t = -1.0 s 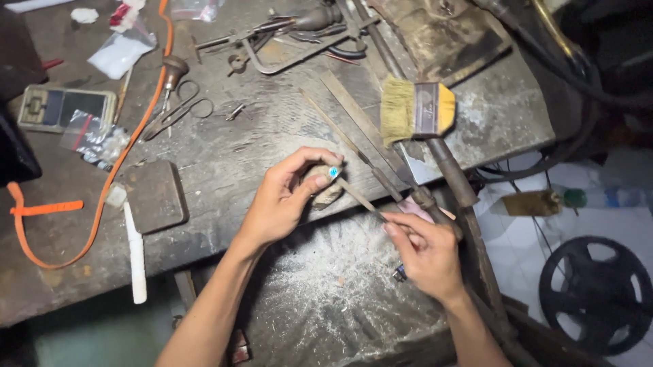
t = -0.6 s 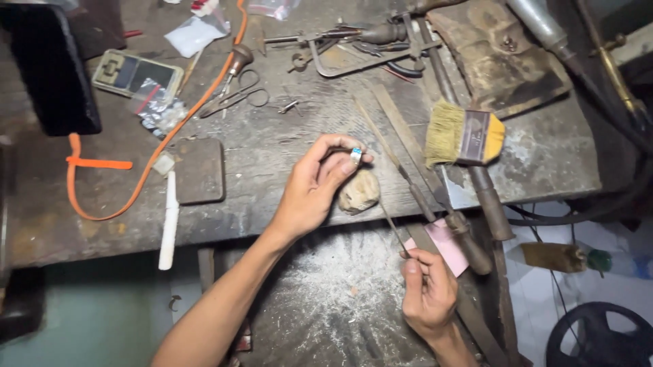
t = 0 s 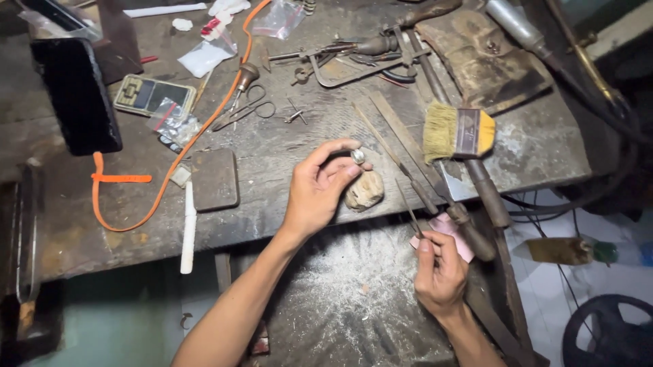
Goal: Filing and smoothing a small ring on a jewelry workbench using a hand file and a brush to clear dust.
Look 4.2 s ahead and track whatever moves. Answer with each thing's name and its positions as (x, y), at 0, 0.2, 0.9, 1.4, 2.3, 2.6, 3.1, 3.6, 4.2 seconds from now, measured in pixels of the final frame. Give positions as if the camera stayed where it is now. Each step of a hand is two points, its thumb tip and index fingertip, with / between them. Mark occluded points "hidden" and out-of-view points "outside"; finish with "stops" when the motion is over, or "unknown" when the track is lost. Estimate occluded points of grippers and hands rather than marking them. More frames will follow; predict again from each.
small silver ring with blue stone: (358, 156) (358, 156) (358, 162) (359, 165) (364, 166) (368, 173) (376, 177) stops
thin metal hand file: (410, 212) (407, 215) (395, 208) (393, 210) (394, 208) (396, 210) (395, 210) (394, 209) (373, 183)
left hand: (357, 168)/(357, 145) (354, 166)/(357, 145) (361, 175)/(356, 147) (364, 178)/(359, 146) (366, 182)/(367, 156) (365, 180)/(368, 160) (371, 183)/(378, 165) (371, 188)/(365, 141) (368, 184)/(357, 134)
right hand: (424, 245)/(422, 236) (420, 245)/(416, 237) (413, 244)/(409, 237) (412, 243)/(408, 236) (416, 242)/(411, 232) (417, 244)/(410, 235) (417, 245)/(412, 236) (408, 240)/(405, 221) (396, 223)/(390, 201)

